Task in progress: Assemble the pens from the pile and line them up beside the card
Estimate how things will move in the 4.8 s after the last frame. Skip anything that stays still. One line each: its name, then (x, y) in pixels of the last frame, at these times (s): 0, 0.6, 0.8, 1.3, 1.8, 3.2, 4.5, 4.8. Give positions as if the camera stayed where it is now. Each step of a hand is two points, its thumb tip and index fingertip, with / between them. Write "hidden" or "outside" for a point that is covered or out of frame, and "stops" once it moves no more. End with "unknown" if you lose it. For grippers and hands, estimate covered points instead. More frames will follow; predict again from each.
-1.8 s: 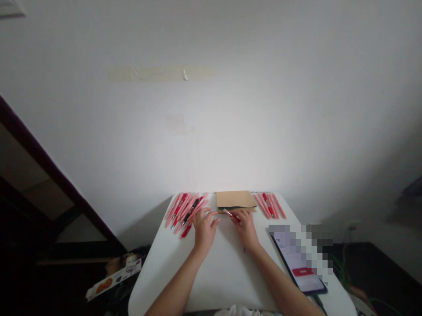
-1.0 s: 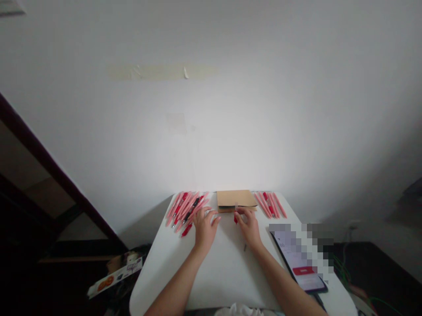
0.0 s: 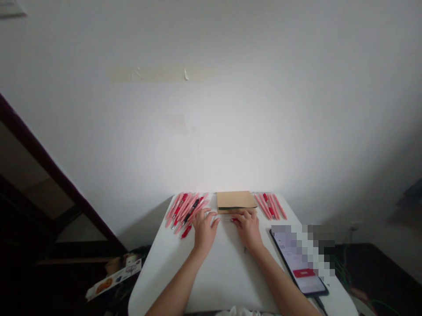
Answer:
red ink refill: hidden hidden hidden hidden (211, 228) (215, 218) (225, 222) (232, 214)
left hand: (216, 219)/(217, 215) (216, 219)/(217, 215) (217, 219)/(217, 215) (220, 224)/(222, 220) (247, 255)/(243, 246) (211, 221)/(212, 224) (221, 222)/(222, 223) (214, 219)/(214, 219)
right hand: (236, 220)/(231, 217) (240, 219)/(235, 216) (243, 218)/(236, 215) (243, 217)/(237, 215) (243, 215)/(242, 215) (243, 214)/(241, 214) (236, 218)/(233, 219) (244, 211)/(241, 212)

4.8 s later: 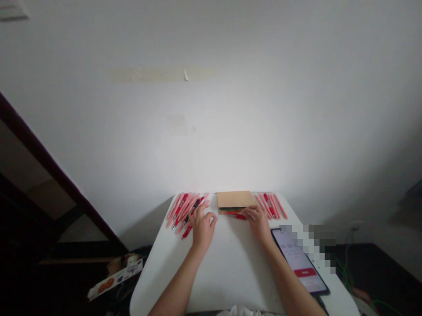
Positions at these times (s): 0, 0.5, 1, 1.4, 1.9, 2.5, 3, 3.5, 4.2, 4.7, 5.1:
red pen grip section: hidden hidden hidden hidden hidden hidden (208, 219) (212, 218) (212, 217) (215, 218) (217, 220)
red ink refill: (232, 213) (229, 215) (228, 217) (227, 218) (226, 220) (228, 220) (232, 215) (232, 215) (232, 216) (228, 217) (228, 218)
left hand: (214, 219)/(215, 218) (215, 220)/(215, 219) (216, 220)/(218, 219) (217, 221)/(219, 220) (218, 221)/(219, 221) (218, 221)/(220, 219) (208, 220)/(206, 217) (212, 218)/(210, 218) (212, 218)/(212, 216) (214, 219)/(215, 217) (217, 221)/(218, 219)
right hand: (245, 210)/(241, 212) (244, 211)/(239, 213) (242, 212)/(238, 214) (238, 214)/(236, 215) (238, 216)/(235, 217) (237, 219)/(235, 220) (241, 214)/(238, 216) (240, 213)/(238, 215) (240, 215)/(238, 216) stops

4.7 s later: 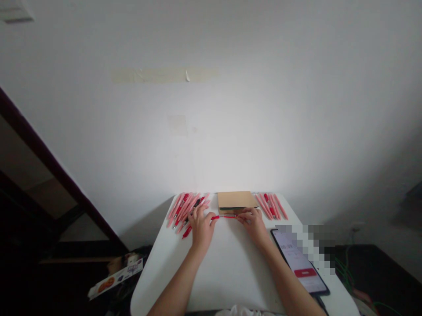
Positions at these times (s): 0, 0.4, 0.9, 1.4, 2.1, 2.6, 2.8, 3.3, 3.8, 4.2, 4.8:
red pen grip section: (215, 218) (217, 220) (221, 223) (222, 223) (221, 223) (216, 218) (216, 219) (214, 217) (213, 217) (215, 217) (218, 220)
left hand: (214, 219)/(215, 218) (217, 221)/(218, 219) (222, 223)/(222, 222) (222, 224)/(223, 223) (222, 223)/(223, 221) (216, 220)/(217, 217) (216, 220)/(217, 218) (212, 219)/(213, 216) (211, 219)/(213, 216) (212, 219)/(215, 217) (217, 221)/(219, 219)

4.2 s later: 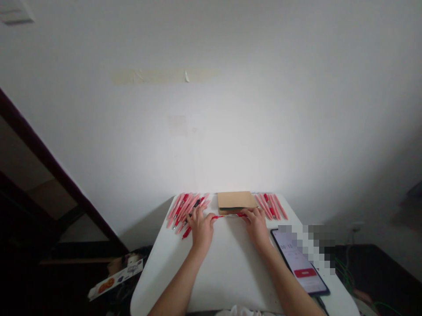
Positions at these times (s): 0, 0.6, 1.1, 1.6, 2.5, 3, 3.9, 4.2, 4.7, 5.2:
right hand: (244, 215)/(238, 213) (239, 217)/(233, 215) (238, 217)/(233, 216) (239, 216)/(234, 214) (236, 218)/(235, 215) (237, 216)/(234, 217) stops

